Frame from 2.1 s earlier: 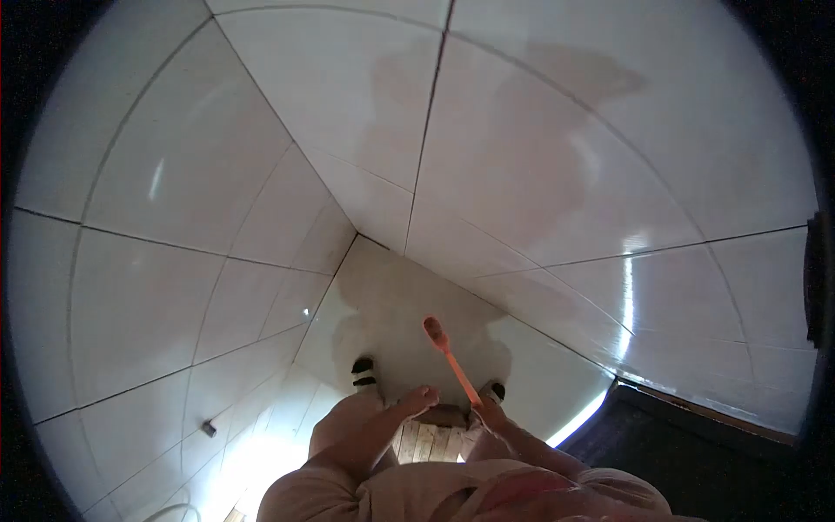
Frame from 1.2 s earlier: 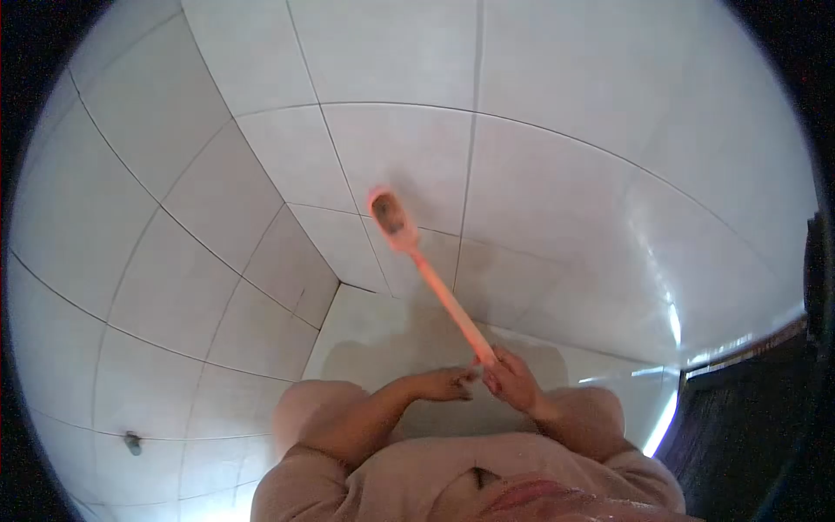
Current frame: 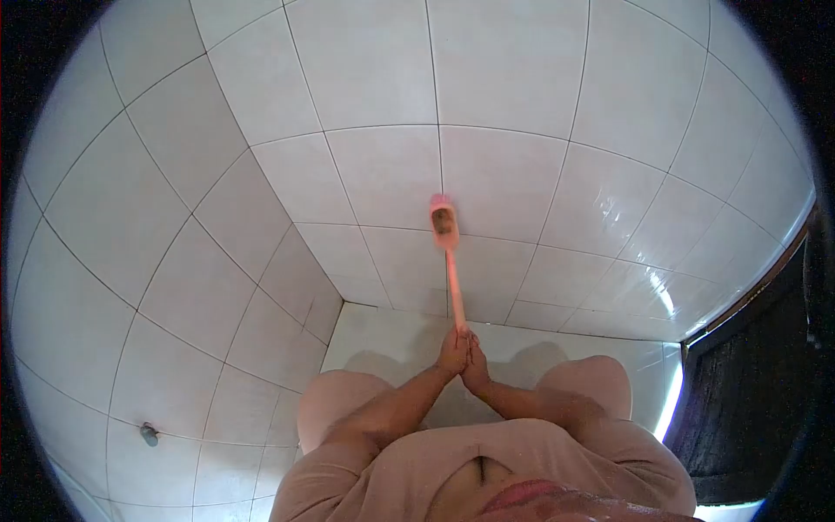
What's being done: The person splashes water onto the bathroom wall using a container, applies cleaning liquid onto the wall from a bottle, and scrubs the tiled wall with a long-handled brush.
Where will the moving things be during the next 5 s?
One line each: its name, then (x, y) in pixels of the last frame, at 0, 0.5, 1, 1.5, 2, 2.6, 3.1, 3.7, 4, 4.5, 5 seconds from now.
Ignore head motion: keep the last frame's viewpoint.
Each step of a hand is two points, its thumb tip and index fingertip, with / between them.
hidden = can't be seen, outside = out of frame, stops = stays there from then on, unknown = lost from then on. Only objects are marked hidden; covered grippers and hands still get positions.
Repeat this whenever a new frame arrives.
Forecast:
orange long-handled scrub brush: (451, 268) (443, 278) (433, 250) (419, 250) (413, 240) (403, 252) (378, 236) (377, 258) (337, 201) (338, 210) (351, 230)
left hand: (464, 322)/(468, 321) (457, 332)/(464, 338) (450, 313)/(454, 317) (437, 308)/(445, 316) (428, 298)/(437, 306) (423, 302)/(428, 311) (397, 283)/(412, 297) (400, 297)/(412, 310) (358, 254)/(376, 269) (364, 255)/(379, 268) (379, 268)/(395, 282)
right hand: (464, 340)/(460, 327) (463, 338)/(454, 330) (454, 326)/(451, 315) (441, 325)/(437, 314) (435, 321)/(432, 309) (432, 325)/(429, 313) (412, 306)/(406, 302) (407, 325)/(408, 309) (376, 286)/(376, 272) (383, 280)/(378, 268) (387, 305)/(389, 284)

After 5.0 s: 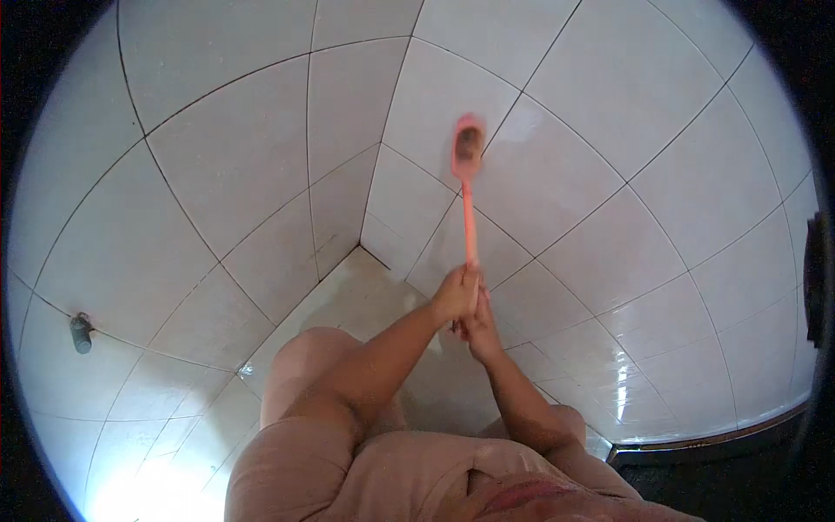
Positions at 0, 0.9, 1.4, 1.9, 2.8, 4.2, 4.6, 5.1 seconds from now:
orange long-handled scrub brush: (468, 204) (485, 175) (437, 113) (443, 116) (402, 178) (485, 175) (463, 209) (461, 202)
left hand: (477, 262)/(478, 283) (481, 241)/(495, 255) (438, 170)/(454, 192) (434, 167)/(444, 200) (413, 216)/(425, 238) (484, 233)/(490, 258) (472, 257)/(480, 278) (466, 250)/(476, 272)
right hand: (464, 304)/(470, 281) (474, 272)/(478, 258) (439, 222)/(446, 202) (424, 226)/(433, 205) (418, 260)/(424, 245) (474, 284)/(483, 266) (472, 304)/(479, 284) (467, 299)/(474, 282)

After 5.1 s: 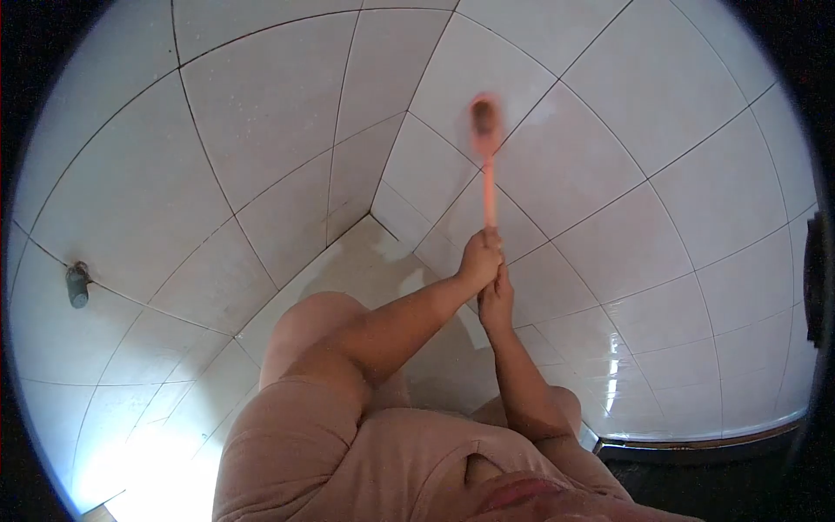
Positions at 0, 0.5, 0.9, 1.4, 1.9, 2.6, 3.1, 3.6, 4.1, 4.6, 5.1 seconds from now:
orange long-handled scrub brush: (489, 176) (492, 155) (451, 202) (532, 142) (533, 126) (466, 116) (451, 105) (470, 133) (479, 178) (515, 236) (502, 274)
left hand: (491, 223)/(498, 246) (500, 208)/(511, 229) (470, 239)/(481, 251) (536, 218)/(542, 222) (529, 205)/(531, 206) (482, 170)/(485, 183) (466, 156)/(470, 167) (480, 188)/(485, 203) (497, 226)/(502, 240) (526, 287)/(526, 302) (495, 307)/(497, 322)
right hand: (486, 273)/(493, 257) (501, 255)/(507, 238) (480, 271)/(484, 258) (535, 240)/(524, 230) (513, 232)/(511, 217) (479, 197)/(469, 193) (464, 186)/(455, 182) (485, 221)/(472, 213) (503, 257)/(496, 247) (521, 312)/(518, 299) (506, 340)/(500, 328)

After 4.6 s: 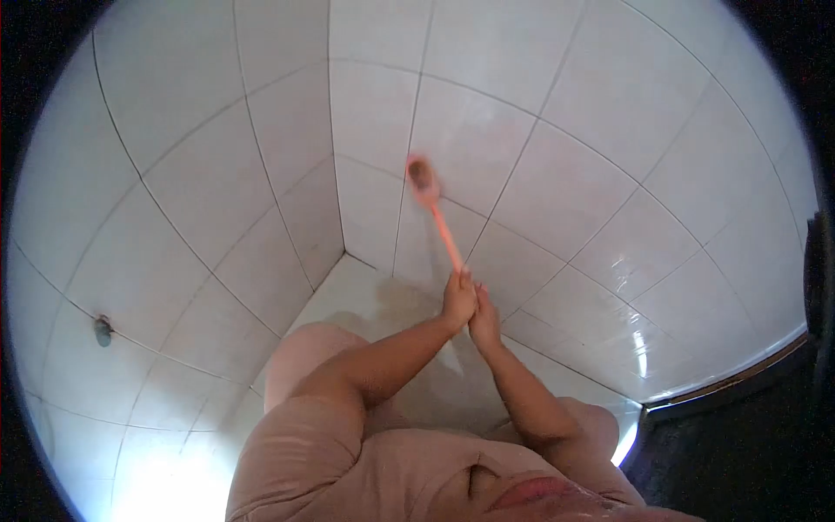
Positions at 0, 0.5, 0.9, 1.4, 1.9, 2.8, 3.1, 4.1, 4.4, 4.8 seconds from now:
orange long-handled scrub brush: (441, 224) (447, 263) (538, 181) (472, 248) (486, 269) (544, 196) (512, 282) (581, 208) (531, 287) (575, 231)
left hand: (465, 266)/(473, 280) (454, 296)/(462, 311) (542, 239)/(541, 256) (482, 299)/(481, 308) (488, 318)/(487, 328) (537, 263)/(537, 282) (499, 335)/(499, 345) (569, 268)/(561, 289) (520, 330)/(514, 345) (563, 294)/(557, 311)
right hand: (472, 292)/(469, 281) (471, 324)/(465, 316) (544, 275)/(531, 265) (479, 323)/(473, 312) (472, 335)/(474, 321) (523, 293)/(517, 278) (497, 347)/(490, 335) (546, 295)/(538, 282) (513, 346)/(510, 333) (549, 317)/(546, 301)

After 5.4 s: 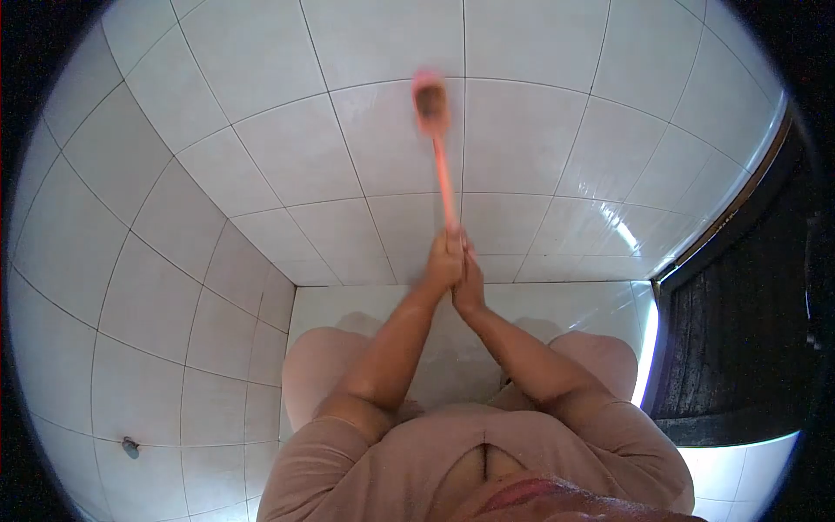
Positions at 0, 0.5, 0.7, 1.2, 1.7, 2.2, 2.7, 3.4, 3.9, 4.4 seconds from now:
orange long-handled scrub brush: (442, 166) (450, 134) (464, 200) (491, 136) (505, 152) (504, 225) (515, 239) (534, 236) (594, 168) (563, 249)
left hand: (453, 227)/(461, 243) (465, 201)/(473, 223) (474, 258)/(476, 273) (510, 197)/(517, 223) (520, 213)/(525, 238) (511, 275)/(511, 296) (519, 284)/(519, 303) (539, 279)/(533, 302) (620, 217)/(620, 246) (575, 289)/(575, 307)
right hand: (458, 253)/(459, 233) (472, 234)/(464, 218) (474, 276)/(470, 263) (515, 233)/(497, 230) (523, 244)/(515, 234) (510, 298)/(501, 287) (521, 302)/(516, 291) (531, 301)/(524, 290) (616, 249)/(600, 259) (579, 314)/(568, 309)

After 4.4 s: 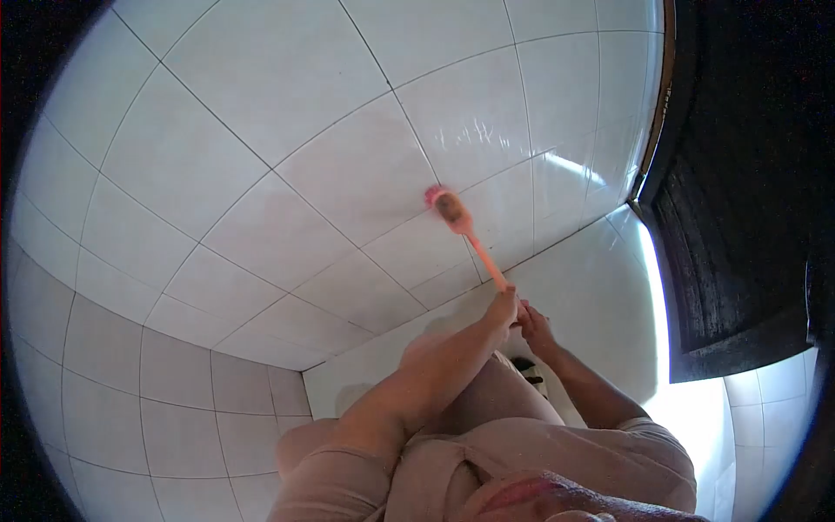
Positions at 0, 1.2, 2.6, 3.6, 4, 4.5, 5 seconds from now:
orange long-handled scrub brush: (478, 247) (495, 213) (520, 111) (537, 213) (534, 191) (597, 114) (605, 139)
left hand: (509, 281)/(521, 297) (495, 276)/(511, 283) (504, 276)/(518, 278) stops
right hand: (525, 306)/(516, 303) (514, 284)/(515, 293) (530, 209)/(527, 216) (544, 285)/(544, 290) (540, 266)/(534, 282) (603, 165)/(578, 184) (608, 179)/(581, 199)

